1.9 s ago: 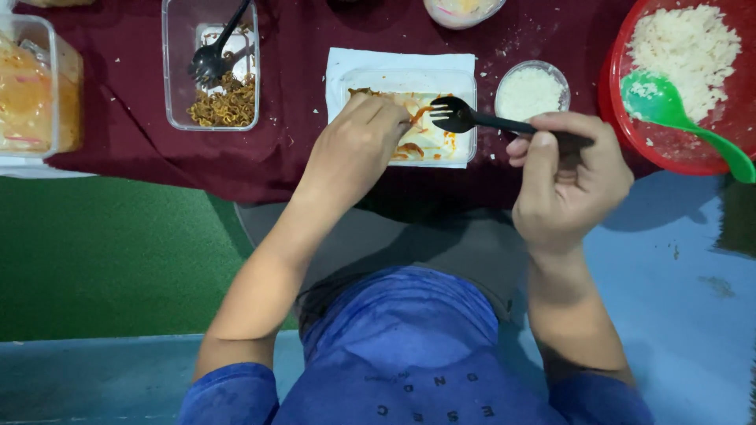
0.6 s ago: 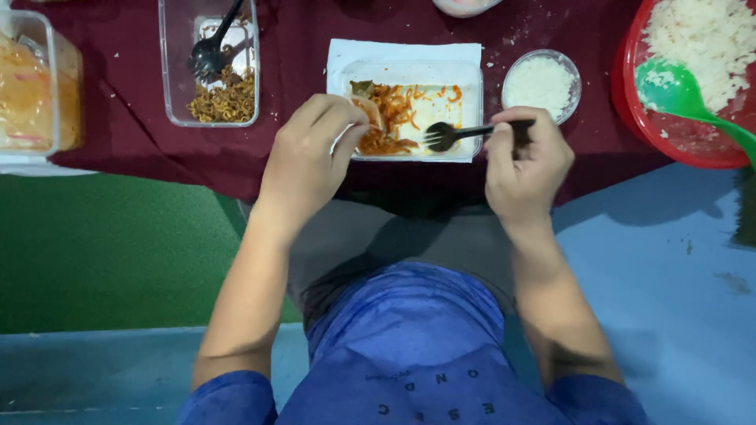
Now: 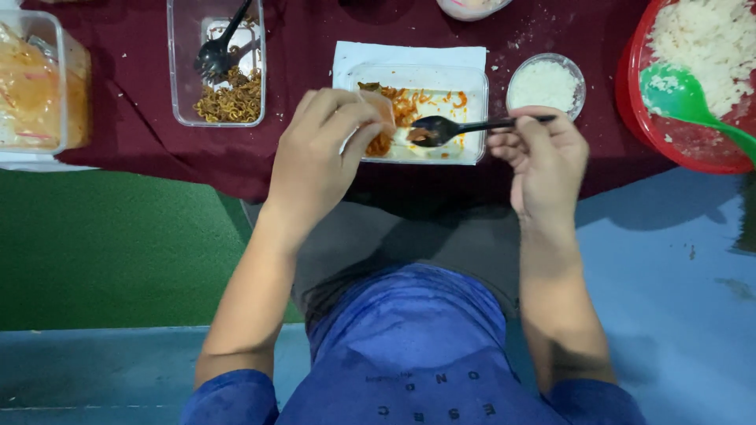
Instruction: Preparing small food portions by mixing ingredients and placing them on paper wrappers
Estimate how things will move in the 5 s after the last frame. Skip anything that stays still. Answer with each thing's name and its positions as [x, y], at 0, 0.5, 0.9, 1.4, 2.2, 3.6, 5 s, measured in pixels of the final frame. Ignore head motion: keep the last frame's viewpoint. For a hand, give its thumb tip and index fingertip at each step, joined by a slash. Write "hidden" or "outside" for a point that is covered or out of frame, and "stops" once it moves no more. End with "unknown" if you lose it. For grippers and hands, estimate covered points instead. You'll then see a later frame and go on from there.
black plastic spork: [472, 126] [507, 115] [486, 125] [490, 107] [444, 136] [503, 113] [525, 122]
small zip bag with orange food: [378, 112] [421, 107] [417, 119] [387, 111] [379, 116] [380, 111] [414, 115]
left hand: [377, 120]/[377, 120] [402, 129]/[407, 134] [405, 125]/[410, 123] [367, 117]/[370, 121] [367, 122]/[375, 129] [371, 120]/[369, 118] [395, 119]/[404, 117]
right hand: [521, 119]/[516, 115] [553, 120]/[542, 112] [521, 127]/[510, 121] [522, 104]/[511, 105] [481, 132]/[472, 128] [529, 118]/[516, 120] [590, 122]/[579, 121]

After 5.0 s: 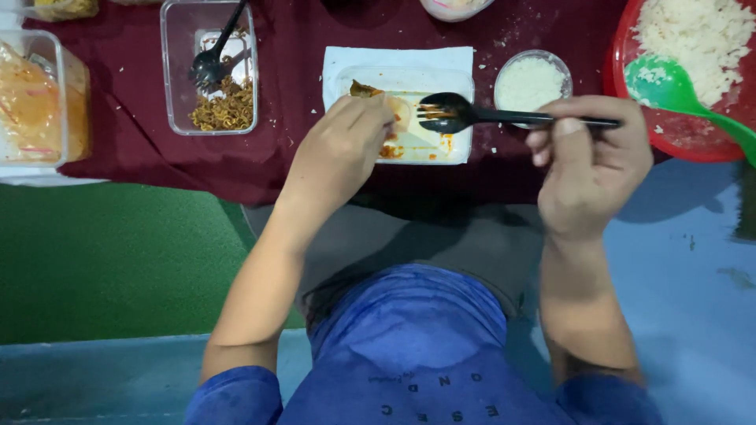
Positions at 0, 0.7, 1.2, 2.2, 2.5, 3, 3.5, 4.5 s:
black plastic spork: [508, 117] [489, 112] [428, 131] [465, 116] [495, 102] [449, 140] [429, 143] [429, 143]
small zip bag with orange food: [399, 114] [383, 114] [372, 101] [400, 120] [384, 113] [380, 105] [420, 153] [413, 182]
left hand: [381, 120]/[389, 117] [376, 122]/[371, 125] [363, 110]/[361, 110] [394, 134]/[389, 134] [383, 117]/[373, 121] [367, 97]/[366, 101] [425, 151]/[425, 146] [409, 179]/[410, 179]
right hand: [570, 114]/[560, 113] [536, 101]/[517, 102] [463, 127]/[454, 129] [503, 123]/[492, 118] [545, 103]/[535, 99] [475, 144]/[492, 127] [425, 155]/[432, 122] [416, 175]/[419, 175]

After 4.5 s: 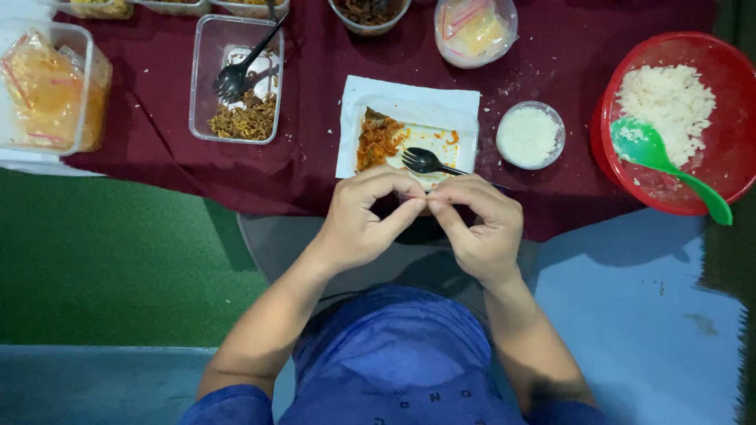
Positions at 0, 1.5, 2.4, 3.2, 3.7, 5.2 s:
black plastic spork: [449, 170] [449, 170] [449, 170] [300, 97] [145, 62] [169, 51]
clear container of orange food: [411, 144] [411, 144] [414, 143] [260, 82] [143, 89] [144, 83]
small zip bag with orange food: [426, 203] [404, 220] [446, 213] [409, 202] [405, 174] [383, 122]
left hand: [423, 200]/[424, 200] [414, 209]/[416, 207] [361, 125]/[346, 115] [196, 130]/[199, 125] [128, 147]/[114, 151] [405, 165]/[407, 139]
right hand: [429, 197]/[431, 197] [424, 206]/[428, 211] [469, 191]/[471, 193] [440, 181]/[442, 181] [445, 150]/[442, 153] [430, 177]/[453, 145]

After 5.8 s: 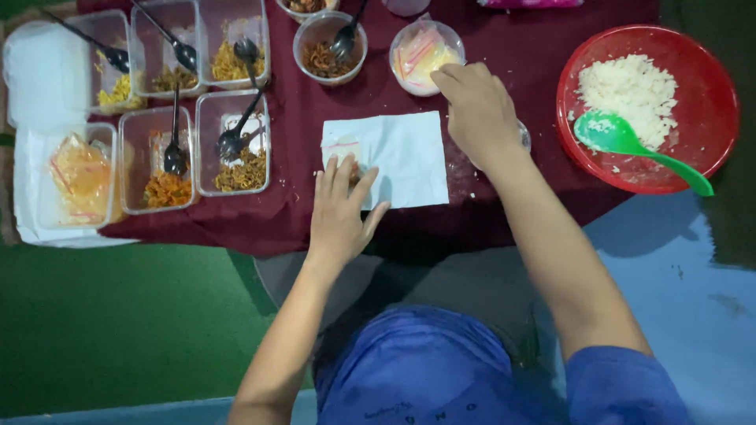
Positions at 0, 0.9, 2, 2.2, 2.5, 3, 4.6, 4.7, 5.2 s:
small clear zip bag: hidden hidden [395, 104] [385, 109] [387, 131] [386, 159] [437, 146] [451, 158] [476, 176]
small zip bag with pale yellow filling: hidden [431, 49] [468, 91] [452, 53] hidden hidden hidden hidden hidden
clear container of yellow noodles: [100, 64] [100, 64] [100, 64] [100, 64] [100, 64] [100, 64] hidden [176, 120] [389, 148]
black plastic spork: [91, 41] [91, 41] [91, 41] [91, 41] hidden hidden hidden [218, 99] [421, 140]
left hand: [385, 204]/[375, 171] [387, 223]/[379, 201] [389, 124]/[401, 95] [388, 142]/[386, 104] [380, 180]/[367, 133] [253, 127]/[249, 133] unknown
right hand: [460, 102]/[435, 78] [444, 35]/[445, 30] [486, 88]/[492, 75] [458, 66]/[468, 35] [404, 150]/[408, 121] [384, 170]/[385, 157] [434, 159]/[441, 155] [453, 165]/[460, 165] [482, 175]/[480, 173]

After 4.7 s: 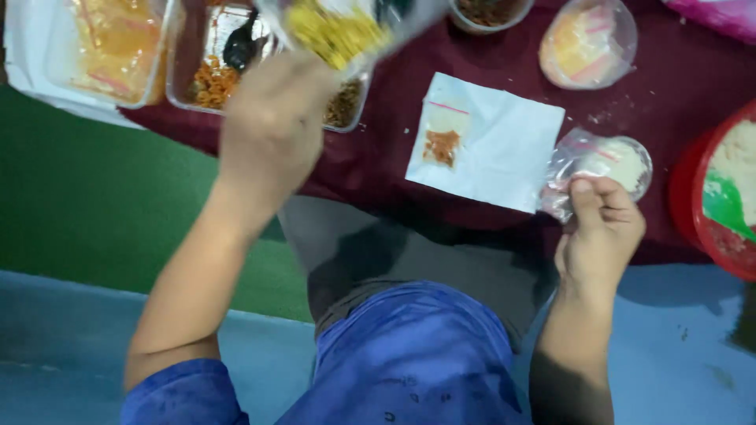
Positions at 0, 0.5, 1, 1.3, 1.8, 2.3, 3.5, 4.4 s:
small clear zip bag: [579, 172] [586, 198] [576, 208] [572, 189] [571, 182] [565, 181] [490, 227] [483, 249]
clear container of yellow noodles: [348, 24] [547, 146] [544, 153] stops
black plastic spork: [396, 9] [565, 142] [563, 148] stops
left hand: [312, 75]/[331, 78] [471, 168]/[469, 173] [435, 99]/[451, 71] [422, 84]/[442, 78] [447, 93]/[448, 74] [414, 107]/[434, 55] [487, 255]/[481, 255] [467, 252]/[478, 260]
right hand: [577, 180]/[585, 183] [594, 199]/[592, 196] [593, 211]/[594, 201] [586, 195]/[587, 185] [584, 185]/[584, 179] [577, 187]/[578, 178] [478, 252]/[484, 244] [486, 251]/[486, 249]

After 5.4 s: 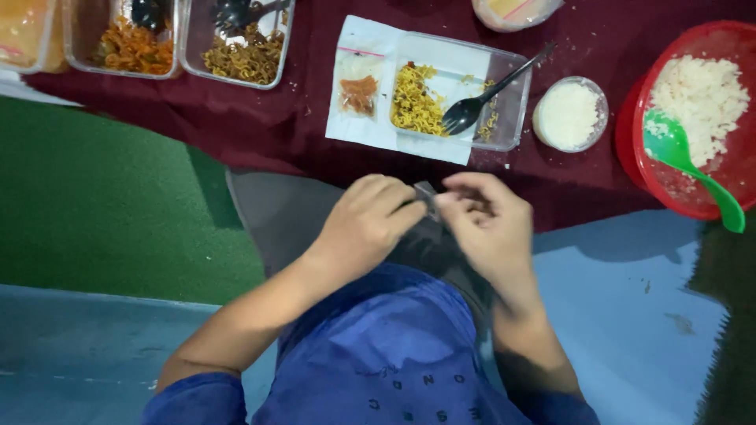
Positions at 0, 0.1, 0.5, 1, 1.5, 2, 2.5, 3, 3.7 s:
small clear zip bag: [426, 203] [424, 201] [422, 170] [424, 80] [424, 80] [422, 79] [418, 72] [459, 98] [452, 105]
black plastic spork: [493, 91] [493, 91] [493, 91] [500, 87] [538, 93] [484, 112] [502, 117] [569, 87] [537, 85]
left hand: [418, 203]/[424, 206] [423, 209]/[429, 212] [404, 184]/[401, 181] [400, 93]/[404, 90] [404, 93]/[410, 87] [408, 94]/[412, 89] [411, 79]/[406, 78] [457, 96]/[446, 98] [452, 97]/[438, 96]
right hand: [445, 198]/[450, 184] [433, 201]/[433, 189] [532, 81]/[542, 71] [522, 48]/[547, 46] [583, 65]/[586, 73] [523, 102]/[520, 108] [559, 115]/[560, 123] [654, 78]/[644, 96] [596, 76]/[603, 88]

